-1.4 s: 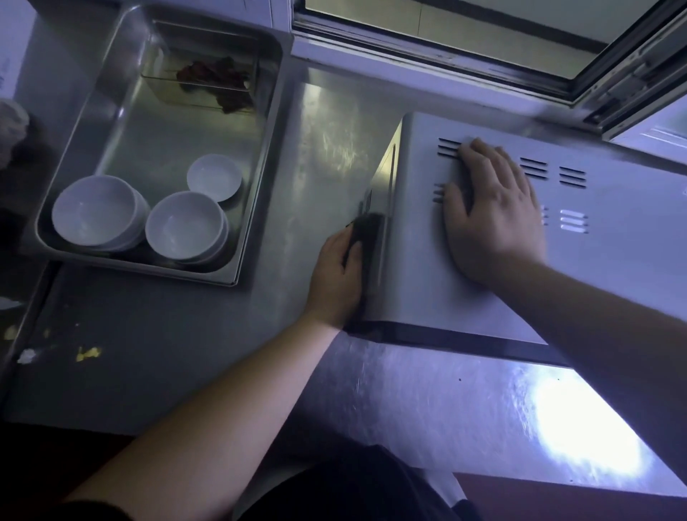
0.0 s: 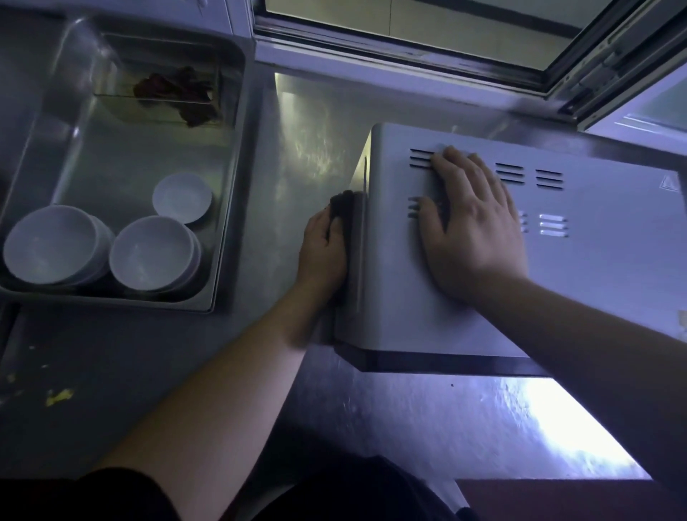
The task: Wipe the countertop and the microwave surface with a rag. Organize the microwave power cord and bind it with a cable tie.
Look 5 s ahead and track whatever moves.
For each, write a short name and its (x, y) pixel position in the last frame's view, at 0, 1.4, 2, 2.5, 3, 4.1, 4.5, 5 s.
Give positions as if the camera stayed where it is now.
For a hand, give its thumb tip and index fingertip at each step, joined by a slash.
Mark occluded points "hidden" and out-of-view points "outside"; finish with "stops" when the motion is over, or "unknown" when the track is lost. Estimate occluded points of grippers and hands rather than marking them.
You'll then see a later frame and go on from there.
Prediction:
dark gray and purple rag: (341, 215) (346, 178) (330, 256) (325, 329) (325, 368) outside (664, 504) (678, 437)
left hand: (336, 220)/(338, 209) (341, 176)/(354, 177) (328, 261)/(337, 250) (322, 328)/(336, 330) (331, 374)/(331, 364) outside outside outside
right hand: (429, 198)/(443, 154) (428, 195)/(445, 151) (427, 195)/(444, 151) (430, 194)/(443, 152) (435, 248)/(433, 217) outside outside outside

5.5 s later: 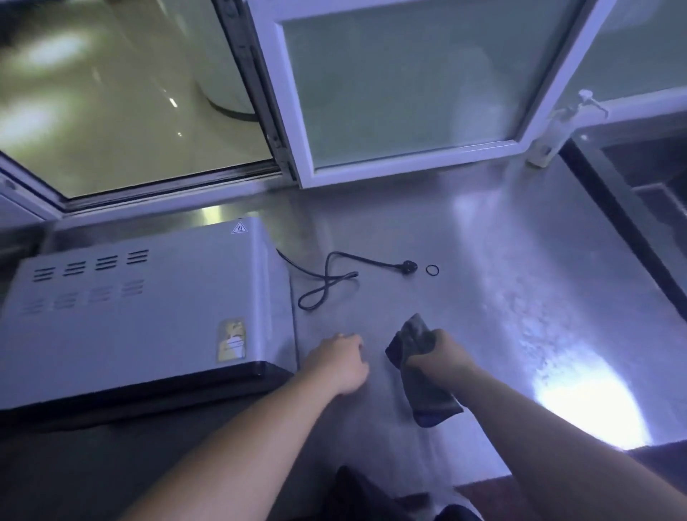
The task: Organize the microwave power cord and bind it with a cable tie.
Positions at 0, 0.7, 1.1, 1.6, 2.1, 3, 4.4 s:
dark gray and purple rag: (421, 376) (438, 369) (443, 375) stops
black microwave power cord: (331, 277) (331, 277) (335, 266) (343, 278) (361, 259) (377, 260) (399, 279)
left hand: (363, 356)/(362, 343) (352, 311)/(346, 304) (336, 284)/(322, 271) (336, 286)/(331, 276) (356, 264)/(358, 273) (383, 252)/(387, 262) (419, 286)/(398, 277)
right hand: (407, 360)/(423, 342) (433, 345)/(440, 328) (396, 283)/(391, 268) (396, 278)/(386, 272) (404, 260)/(397, 259) (392, 265)/(394, 263) (406, 256)/(413, 282)

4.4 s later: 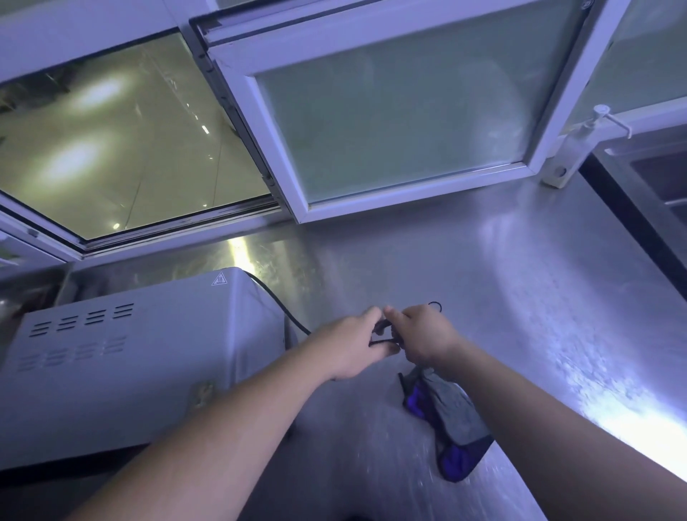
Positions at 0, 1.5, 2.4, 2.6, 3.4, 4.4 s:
black microwave power cord: (382, 333) (367, 312) (364, 312) (366, 317) (373, 331) (369, 323)
small black elastic cable tie: (435, 307) (434, 307) (373, 334) (378, 331) (395, 331) (368, 329)
left hand: (401, 345)/(381, 332) (366, 318)/(356, 334) (376, 327)/(356, 333) (375, 327)/(356, 337) (369, 333)/(354, 347) (366, 337)/(359, 339)
right hand: (388, 308)/(396, 338) (447, 304)/(450, 305) (381, 331)/(388, 334) (392, 329)/(390, 334) (409, 320)/(409, 324) (391, 297)/(386, 317)

